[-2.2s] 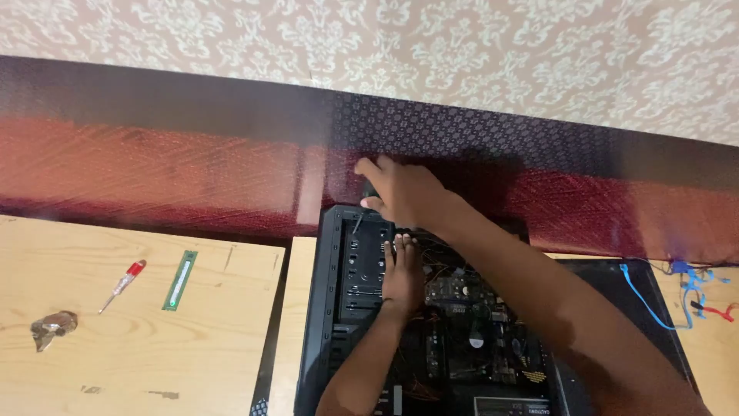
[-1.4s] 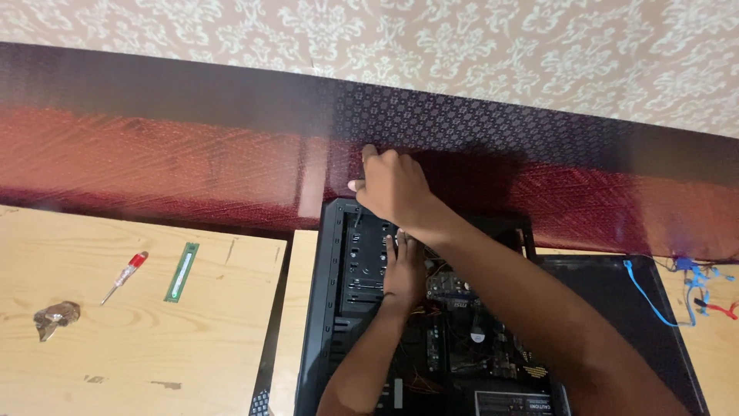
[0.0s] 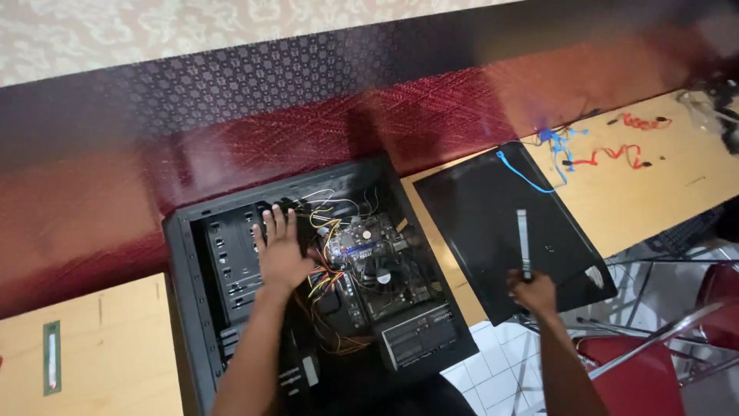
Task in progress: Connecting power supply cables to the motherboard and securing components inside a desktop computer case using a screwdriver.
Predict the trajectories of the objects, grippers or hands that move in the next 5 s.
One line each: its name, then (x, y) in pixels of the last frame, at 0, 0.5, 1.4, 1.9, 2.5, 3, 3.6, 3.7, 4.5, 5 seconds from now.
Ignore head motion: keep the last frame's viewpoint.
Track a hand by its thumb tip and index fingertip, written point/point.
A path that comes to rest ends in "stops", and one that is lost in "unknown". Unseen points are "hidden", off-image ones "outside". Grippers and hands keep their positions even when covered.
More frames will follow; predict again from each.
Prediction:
long screwdriver with black and green handle: (525, 263) (483, 259) (380, 319) (371, 357) (373, 368) (357, 379) (388, 274) (398, 261) (368, 223) (311, 191)
left hand: (310, 253)/(289, 209) (320, 380)/(315, 347) (358, 394)/(360, 380) (279, 373)/(285, 362) (289, 385)/(290, 379) (257, 371)/(270, 366) (312, 287)/(312, 266) (311, 272)/(307, 246) (327, 251)/(295, 209) (317, 251)/(295, 210)
right hand: (511, 278)/(511, 280) (483, 277)/(492, 284) (374, 375)/(363, 341) (398, 364)/(374, 327) (405, 378)/(385, 341) (419, 354)/(408, 361) (433, 287)/(418, 272) (443, 277)/(428, 264) (404, 231)/(398, 218) (333, 188)/(332, 168)

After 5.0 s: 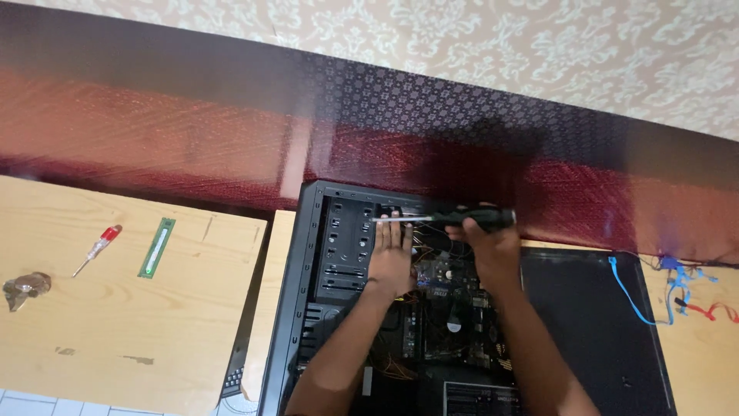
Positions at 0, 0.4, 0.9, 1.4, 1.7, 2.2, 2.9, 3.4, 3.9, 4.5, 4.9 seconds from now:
long screwdriver with black and green handle: (445, 218) (431, 211) (419, 202) (378, 185) (376, 192) (375, 188) (377, 183) (378, 191) (380, 188) (382, 190) (378, 194)
left hand: (411, 269)/(409, 224) (408, 261)/(411, 227) (413, 266)/(412, 230) (413, 259)/(414, 233) (410, 257)/(411, 235) (413, 256)/(404, 249) stops
right hand: (469, 226)/(474, 207) (451, 218)/(461, 197) (425, 205)/(438, 189) (389, 183)/(369, 157) (375, 182)/(373, 158) (383, 185)/(377, 169) (383, 179)/(385, 160) (377, 175)/(391, 153) (395, 186)/(390, 167) (409, 192)/(385, 171) (380, 178)/(388, 157)

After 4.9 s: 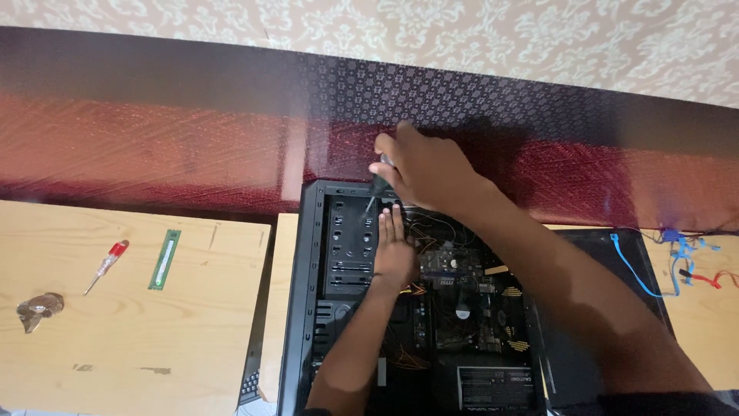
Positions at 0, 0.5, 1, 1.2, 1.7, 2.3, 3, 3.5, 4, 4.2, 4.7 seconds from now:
long screwdriver with black and green handle: (379, 185) (380, 184) (378, 187) (380, 188) (380, 184) (377, 181) (387, 180) (392, 182) (366, 172) (374, 169) (378, 185)
right hand: (379, 168)/(386, 148) (400, 187)/(387, 170) (388, 184)/(378, 171) (393, 185)/(386, 170) (398, 183)/(371, 169) (392, 185)/(368, 162) (368, 187)/(386, 160) (366, 160)/(374, 175) (359, 178)/(350, 142) (360, 181)/(355, 140) (401, 177)/(380, 168)

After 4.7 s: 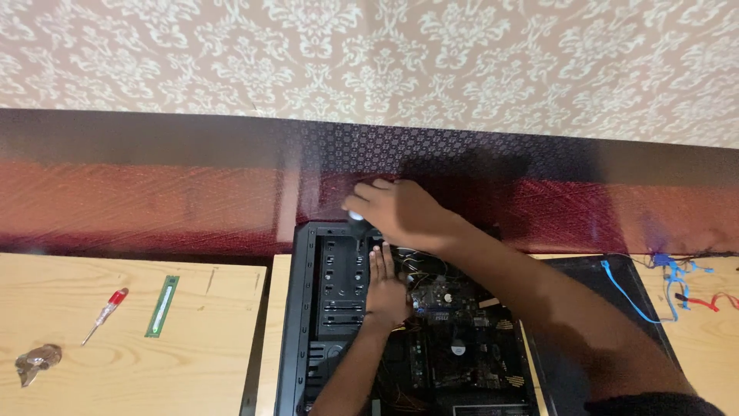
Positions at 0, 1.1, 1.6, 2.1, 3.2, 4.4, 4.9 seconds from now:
long screwdriver with black and green handle: (359, 226) (360, 233) (365, 225) (360, 239) (361, 237) hidden (563, 365)
left hand: (411, 287)/(399, 270) (409, 294)/(397, 270) (410, 295)/(396, 272) (411, 298)/(398, 277) (397, 377)/(396, 336) (318, 349)/(312, 330) (311, 367)/(275, 338)
right hand: (381, 218)/(360, 211) (364, 233)/(358, 216) (372, 224)/(379, 212) (361, 231)/(359, 220) (363, 230)/(373, 220) unknown

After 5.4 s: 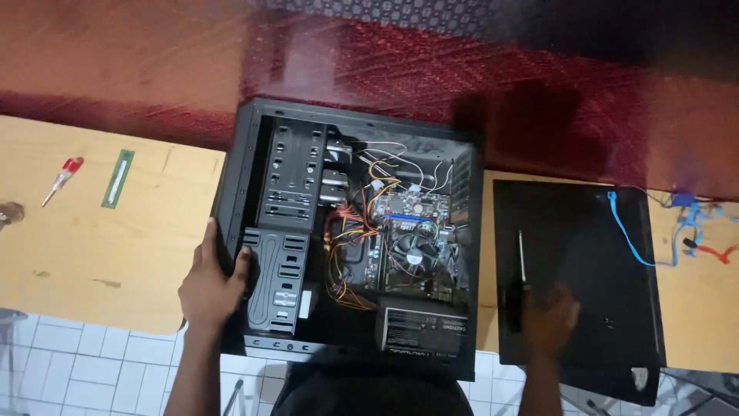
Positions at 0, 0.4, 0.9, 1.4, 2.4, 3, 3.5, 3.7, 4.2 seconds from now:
bundle of multicolored power cables with black connectors: (351, 235) (351, 235) (351, 235) (352, 232) (345, 292) (321, 289) (312, 282) (320, 273) (368, 257)
left hand: (243, 250)/(210, 219) (248, 251)/(215, 221) (251, 253)/(217, 222) (250, 254)/(217, 222) (289, 282)/(274, 246) (249, 281)/(304, 262) (219, 301)/(266, 247) (250, 298)/(300, 241) (364, 282)/(355, 249)
right hand: (529, 288)/(548, 291) (408, 248)/(415, 236) (402, 227)/(404, 224) (372, 231)/(366, 221) (380, 327)/(376, 331) (381, 239)/(369, 214) (386, 206)/(383, 199) (397, 224)/(395, 217) (373, 284)/(377, 260)

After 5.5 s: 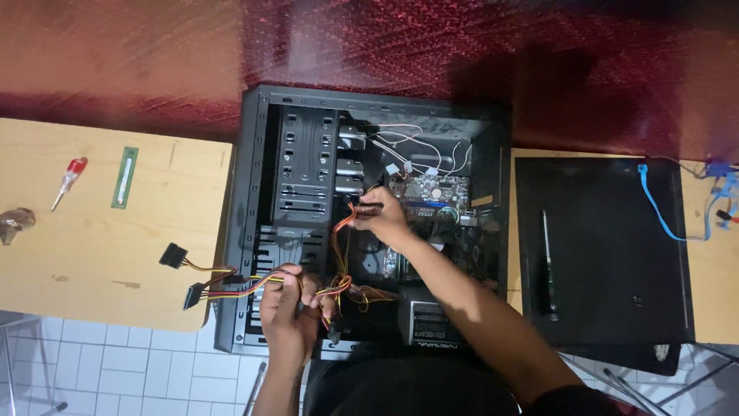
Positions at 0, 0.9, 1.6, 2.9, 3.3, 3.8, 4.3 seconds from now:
bundle of multicolored power cables with black connectors: (283, 281) (282, 277) (348, 217) (276, 250) (273, 250) (286, 239) (280, 238)
thick multicolored motherboard power cable: (344, 220) (349, 217) hidden (411, 263) (409, 260) (378, 223) (377, 223)
left hand: (291, 279)/(300, 273) (289, 274)/(298, 267) (369, 235)/(353, 245) (296, 249)/(302, 251) (293, 242)/(298, 250) (318, 238)/(318, 233) (307, 227)/(310, 225)
right hand: (354, 225)/(361, 203) (389, 231)/(366, 214) (371, 241)/(365, 234) (415, 243)/(422, 243) (414, 233)/(432, 234) (399, 216)/(402, 212) (396, 217)/(402, 216)

